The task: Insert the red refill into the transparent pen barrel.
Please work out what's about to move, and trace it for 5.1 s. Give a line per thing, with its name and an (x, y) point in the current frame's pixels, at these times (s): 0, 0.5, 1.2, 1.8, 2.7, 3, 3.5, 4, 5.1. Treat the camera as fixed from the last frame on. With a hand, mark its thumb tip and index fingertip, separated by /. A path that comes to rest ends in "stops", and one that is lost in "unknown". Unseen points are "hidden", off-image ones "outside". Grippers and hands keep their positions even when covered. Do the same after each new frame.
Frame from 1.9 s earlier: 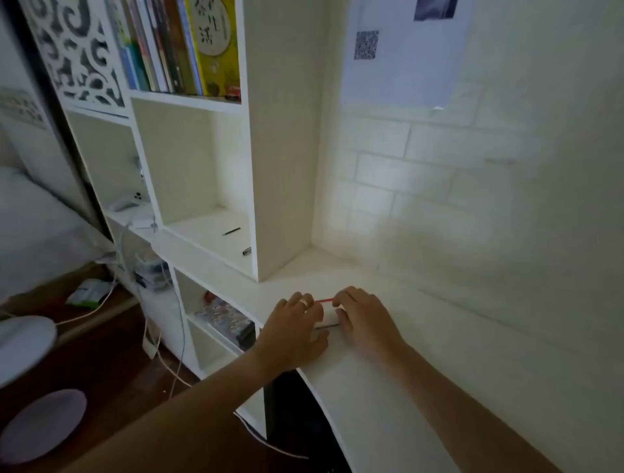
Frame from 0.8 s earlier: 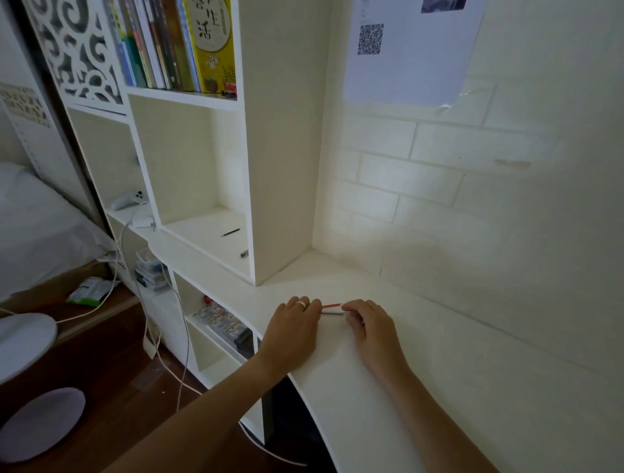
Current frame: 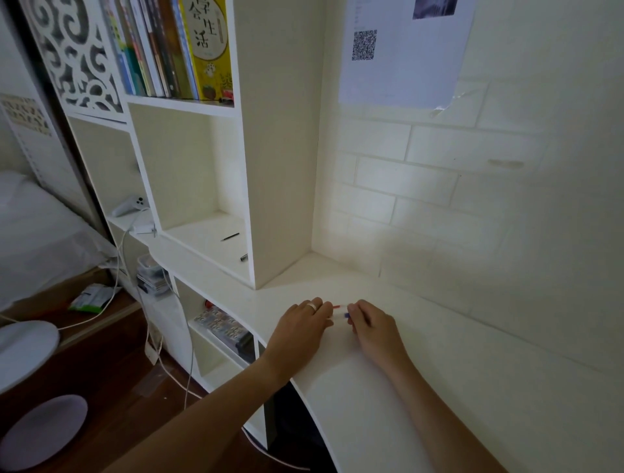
transparent pen barrel: (337, 316) (341, 315) (340, 312) (341, 311) (338, 311) (341, 310) (338, 309) (343, 311) (323, 304)
black pen refill: hidden hidden hidden hidden (333, 313) (336, 311) (335, 310) (349, 310) (332, 305)
small blue pen cap: (347, 315) (350, 315) (349, 311) (349, 311) (358, 309) (361, 309) (370, 310) (379, 311) hidden
left hand: (331, 319)/(326, 317) (326, 315)/(330, 321) (324, 319)/(331, 319) (325, 315)/(329, 318) (334, 318)/(330, 309) (316, 316)/(328, 313) (321, 309)/(322, 315) (327, 311)/(327, 314) (305, 311)/(309, 303)
right hand: (353, 307)/(351, 323) (357, 307)/(357, 324) (355, 303)/(355, 322) (356, 309)/(351, 316) (363, 308)/(359, 308) (366, 308)/(362, 307) (380, 311)/(374, 309) (378, 312)/(375, 301) (370, 302)/(363, 305)

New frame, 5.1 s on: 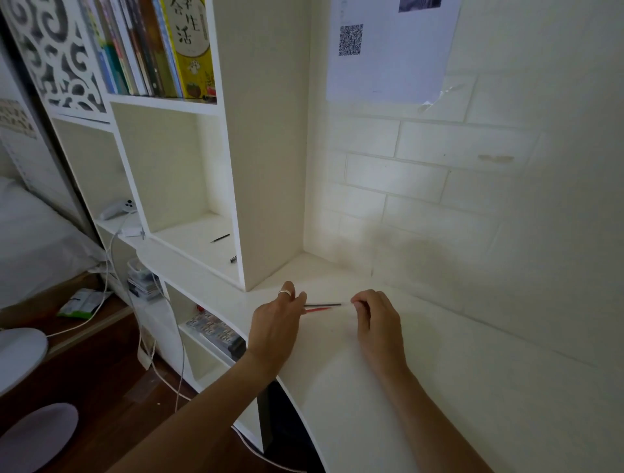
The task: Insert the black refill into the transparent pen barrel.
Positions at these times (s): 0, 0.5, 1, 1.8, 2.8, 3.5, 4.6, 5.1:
transparent pen barrel: (314, 305) (294, 293) (305, 291) (305, 290) (315, 294) (288, 289) (308, 301) (304, 296)
red pen refill: (317, 309) (317, 309) (317, 309) (317, 309) (317, 309) (306, 286) (315, 303) (316, 297)
black pen refill: (324, 305) (347, 291) (350, 287) (321, 292) hidden (312, 292) stops
left hand: (296, 312)/(300, 304) (268, 314)/(275, 308) (283, 308)/(288, 302) (283, 302)/(289, 300) (290, 304)/(298, 293) (270, 306)/(275, 292) (287, 310)/(296, 297) (280, 308)/(291, 296)
right hand: (362, 302)/(355, 305) (390, 305)/(381, 302) (388, 308)/(381, 304) (352, 290)/(346, 291) (332, 297)/(328, 286) (337, 297)/(327, 293) (337, 306)/(330, 298) (352, 305)/(346, 300)

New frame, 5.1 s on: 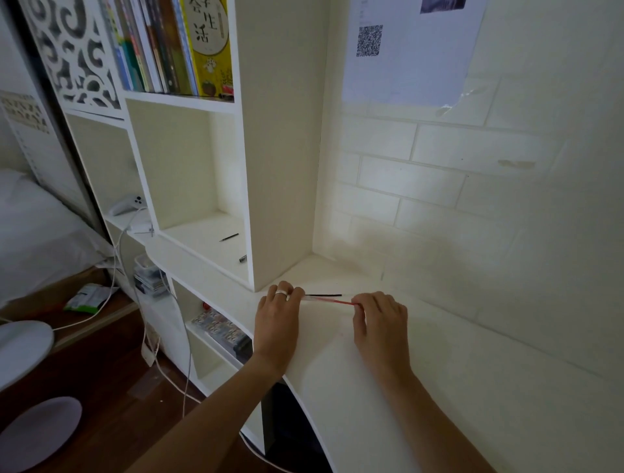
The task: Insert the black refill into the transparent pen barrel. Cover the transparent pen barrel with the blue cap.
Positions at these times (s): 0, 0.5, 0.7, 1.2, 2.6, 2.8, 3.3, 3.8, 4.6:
transparent pen barrel: (313, 298) (318, 300) (319, 301) (321, 302) (319, 303) (323, 303) (326, 304) stops
red pen refill: (334, 301) (326, 300) (325, 301) (320, 302) (316, 303) (319, 303) stops
small blue pen cap: hidden hidden hidden hidden (376, 317) (369, 313) (348, 304) stops
left hand: (289, 310)/(300, 298) (297, 313)/(303, 300) (300, 314)/(304, 300) (299, 312)/(306, 301) (298, 312)/(304, 303) (297, 313)/(305, 303) (301, 312)/(309, 303) stops
right hand: (363, 309)/(356, 304) (353, 309)/(350, 297) (357, 309)/(354, 301) (352, 307)/(349, 301) (373, 317)/(370, 315) (363, 308)/(357, 303) (354, 307)/(351, 304) stops

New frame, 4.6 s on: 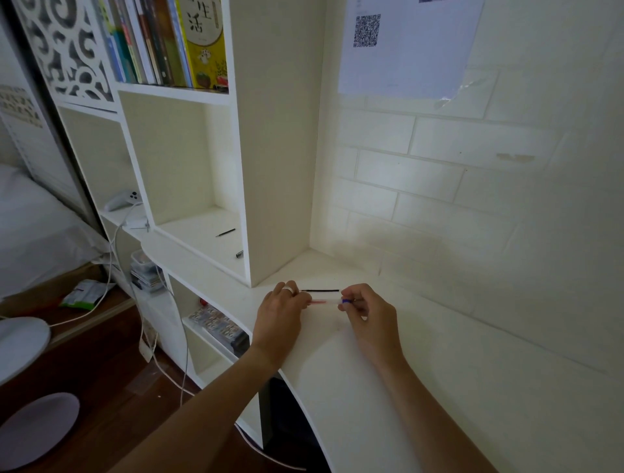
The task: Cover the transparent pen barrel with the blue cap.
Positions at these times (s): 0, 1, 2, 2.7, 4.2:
red pen refill: (319, 302) (323, 302) (323, 303) (323, 304) (336, 298)
right hand: (348, 304)/(344, 297) (355, 291)/(349, 306) (355, 299)/(349, 310) (355, 298)/(353, 316) (362, 302)/(355, 299)

